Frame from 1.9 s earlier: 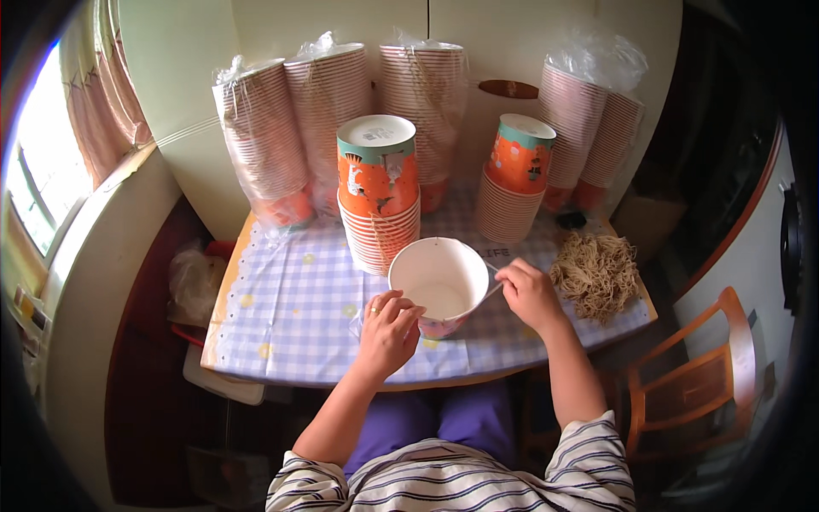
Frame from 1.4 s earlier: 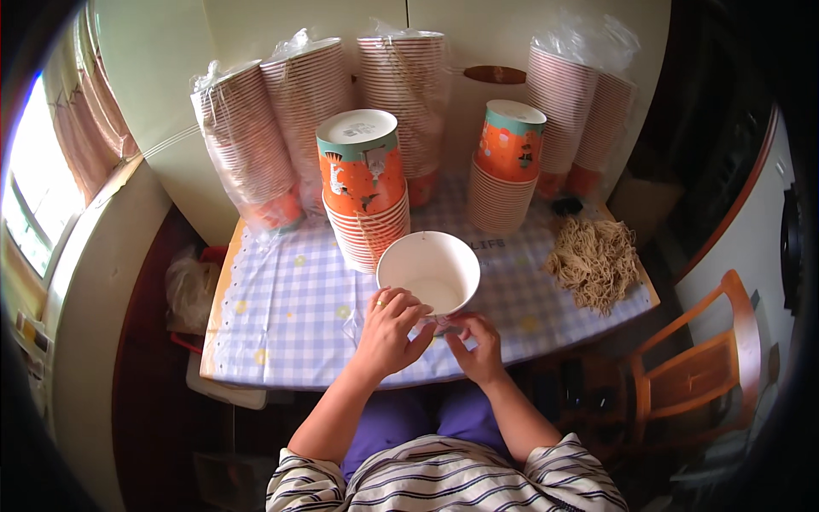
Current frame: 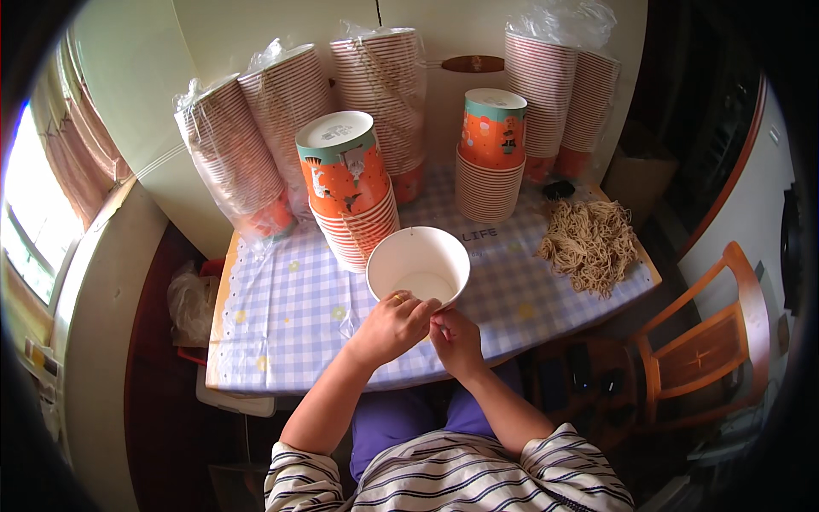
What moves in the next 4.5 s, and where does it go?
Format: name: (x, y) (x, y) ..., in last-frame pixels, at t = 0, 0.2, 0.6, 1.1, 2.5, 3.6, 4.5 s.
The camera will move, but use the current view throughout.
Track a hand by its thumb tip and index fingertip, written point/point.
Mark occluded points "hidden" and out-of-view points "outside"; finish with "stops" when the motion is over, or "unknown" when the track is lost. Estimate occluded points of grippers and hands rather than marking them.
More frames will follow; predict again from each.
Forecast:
orange and teal paper bucket: (418, 270) (418, 269) (417, 270) (422, 303) (388, 303) (400, 298) (351, 77)
left hand: (428, 321)/(434, 303) (428, 320)/(434, 302) (425, 323)/(430, 302) (385, 309)/(392, 289) (432, 333)/(425, 338) (399, 346)/(404, 339) (410, 332)/(414, 323)
right hand: (429, 324)/(431, 319) (429, 323)/(431, 319) (433, 323)/(438, 317) (468, 284)/(464, 284) (432, 339)/(437, 333) (436, 353)/(436, 329) (446, 66)/(436, 56)

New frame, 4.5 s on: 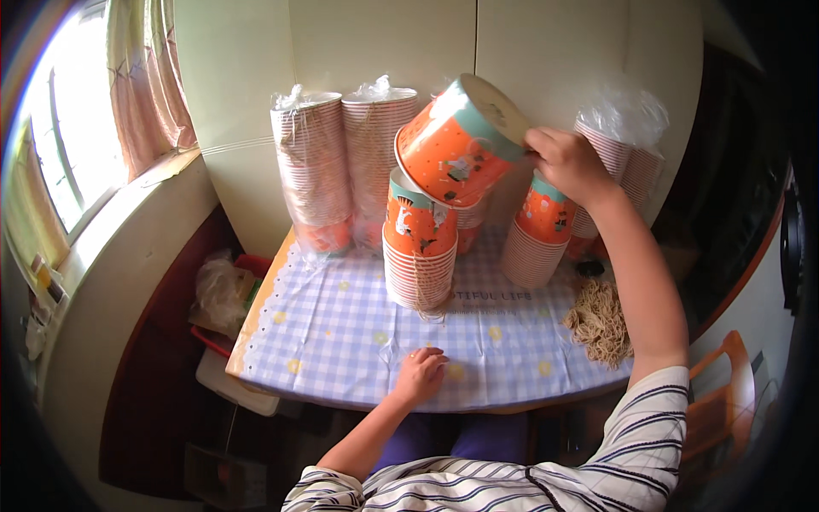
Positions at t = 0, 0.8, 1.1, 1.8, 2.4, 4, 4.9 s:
orange and teal paper bucket: (461, 141) (422, 199) stops
right hand: (536, 154)/(532, 144) (450, 172)/(449, 173) (447, 178)/(445, 180) (443, 179)/(442, 180) (441, 184)/(440, 186) (475, 360)/(478, 354) (475, 364)/(478, 357)

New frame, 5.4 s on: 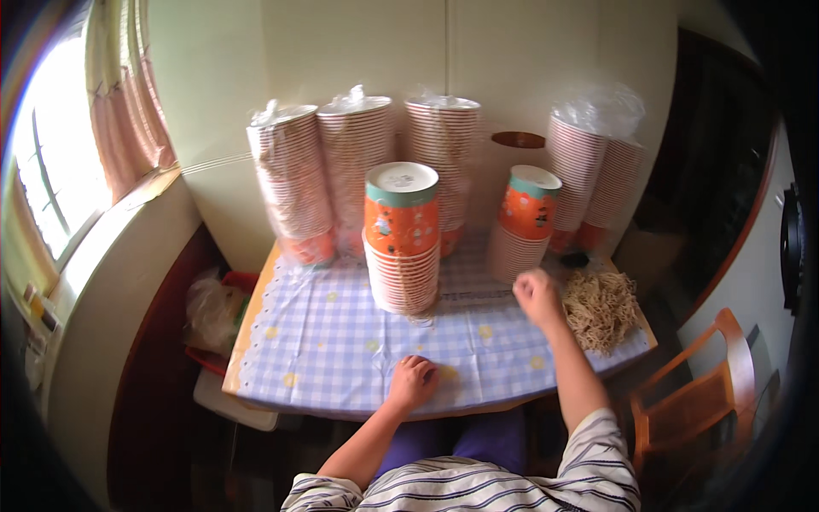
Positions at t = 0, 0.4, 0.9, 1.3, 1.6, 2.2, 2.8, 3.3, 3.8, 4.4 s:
orange and teal paper bucket: (529, 202) (526, 203) (533, 180) (569, 162) (512, 298) (500, 316) stops
left hand: (434, 373)/(434, 369) (431, 374)/(431, 369) (431, 375)/(430, 372) (432, 375)/(431, 371) (432, 376)/(432, 372) (432, 373)/(431, 370) (430, 370)/(429, 369) (429, 372)/(428, 370) (429, 373)/(428, 370) (453, 391)/(454, 384)
right hand: (515, 287)/(520, 284) (529, 199)/(538, 182) (536, 173)/(544, 165) (610, 190)/(617, 196) (547, 320)/(550, 322) (524, 334)/(520, 339) (568, 327)/(568, 327) (570, 323)/(571, 322) (565, 336)/(565, 336) (537, 356)/(541, 354)

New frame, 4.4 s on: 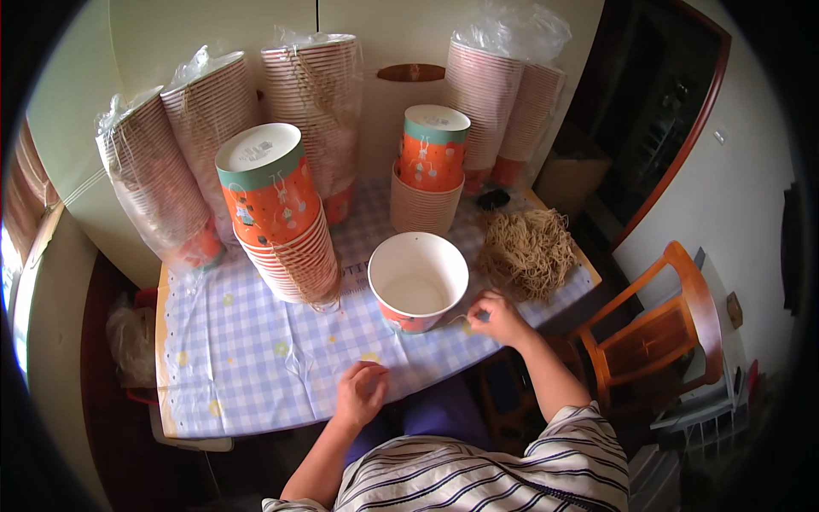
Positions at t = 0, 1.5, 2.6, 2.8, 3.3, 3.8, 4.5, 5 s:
orange and teal paper bucket: (417, 282) (417, 282) (417, 282) (417, 282) (417, 282) (417, 282) (432, 307) (419, 318)
piece of tan twine: (458, 317) (455, 338) (449, 346) (449, 344) (458, 340) (459, 337) (427, 271) (418, 277)
left hand: (384, 378)/(383, 371) (377, 376)/(393, 381) (403, 401)/(405, 401) (400, 396)/(403, 396) (401, 386)/(399, 384) (406, 379)/(406, 375) (379, 318)/(386, 318) (376, 320)/(367, 307)
right hand: (470, 319)/(474, 316) (403, 382)/(398, 378) (415, 397)/(414, 392) (411, 395)/(410, 388) (414, 383)/(415, 379) (423, 372)/(423, 368) (433, 267)/(435, 267) (424, 275)/(428, 275)

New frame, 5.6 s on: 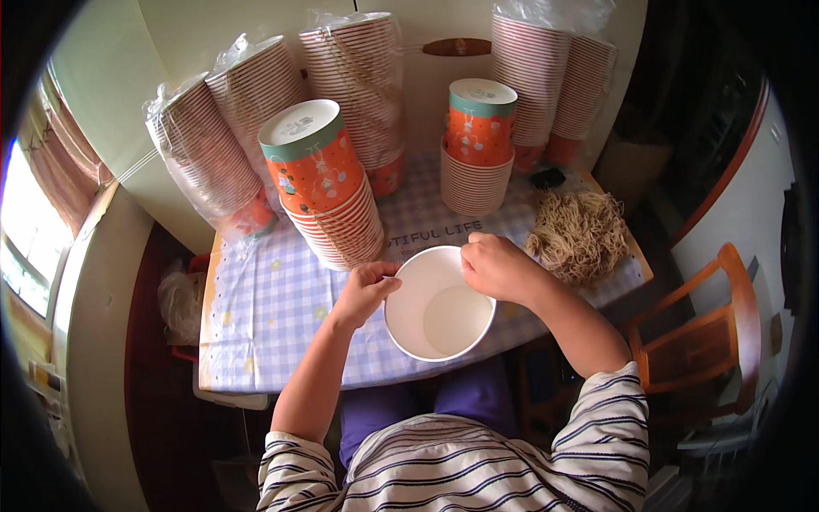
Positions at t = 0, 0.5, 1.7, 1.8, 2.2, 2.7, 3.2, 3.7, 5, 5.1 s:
orange and teal paper bucket: (440, 303) (439, 306) (441, 305) (444, 298) (439, 295) (445, 292) (443, 293) (444, 293) (432, 279) (424, 272)
piece of tan twine: hidden hidden hidden hidden hidden (443, 253) (474, 263) (472, 262) (413, 323) (413, 319)
left hand: (397, 282)/(405, 272) (398, 284)/(402, 276) (410, 257)/(393, 278) (399, 263)/(390, 280) (400, 266)/(389, 275) (389, 264)/(387, 286) (385, 284)/(390, 281) (388, 284)/(391, 281) (374, 321)/(382, 323) (378, 321)/(386, 322)
right hand: (471, 267)/(471, 267) (474, 271)/(473, 269) (470, 270)/(471, 268) (467, 263)/(469, 263) (462, 262)/(464, 261) (448, 252)/(450, 250) (410, 281)/(411, 279) (405, 278)/(406, 278) (416, 344)/(418, 340) (414, 337)/(417, 330)

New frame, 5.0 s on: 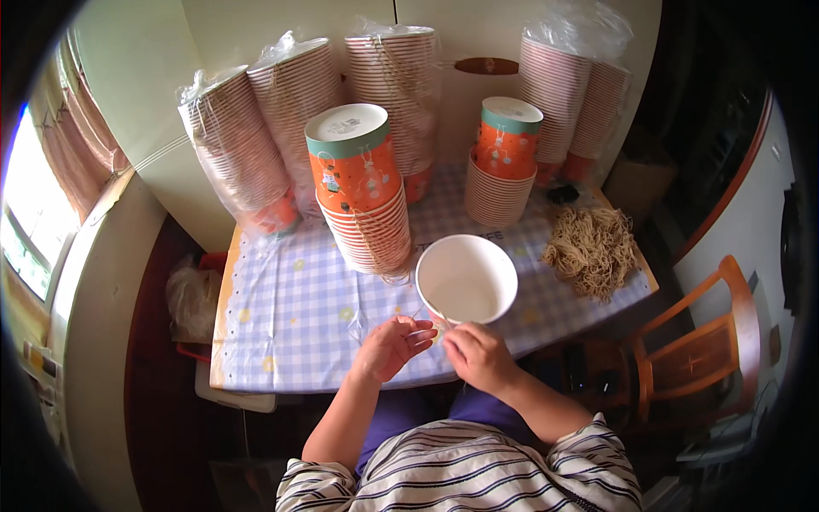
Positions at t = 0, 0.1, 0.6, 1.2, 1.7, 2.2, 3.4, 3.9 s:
orange and teal paper bucket: (466, 280) (456, 275) (454, 276) (453, 277) (453, 276) (453, 273) (424, 268) (429, 267)
piece of tan twine: (445, 323) (443, 320) (434, 327) (433, 325) (434, 328) (435, 320) stops
left hand: (404, 322)/(412, 323) (408, 321)/(416, 323) (420, 334)/(426, 334) (429, 335)/(432, 333) (433, 346)/(429, 331) (430, 332)/(434, 314) (431, 323)/(430, 330) (428, 323)/(429, 328)
right hand: (447, 343)/(450, 338) (444, 338)/(447, 331) (441, 338)/(444, 336) (438, 336)/(441, 331) (437, 333)/(442, 330) (437, 337)/(441, 333) (433, 322)/(425, 319) (437, 318)/(430, 317)

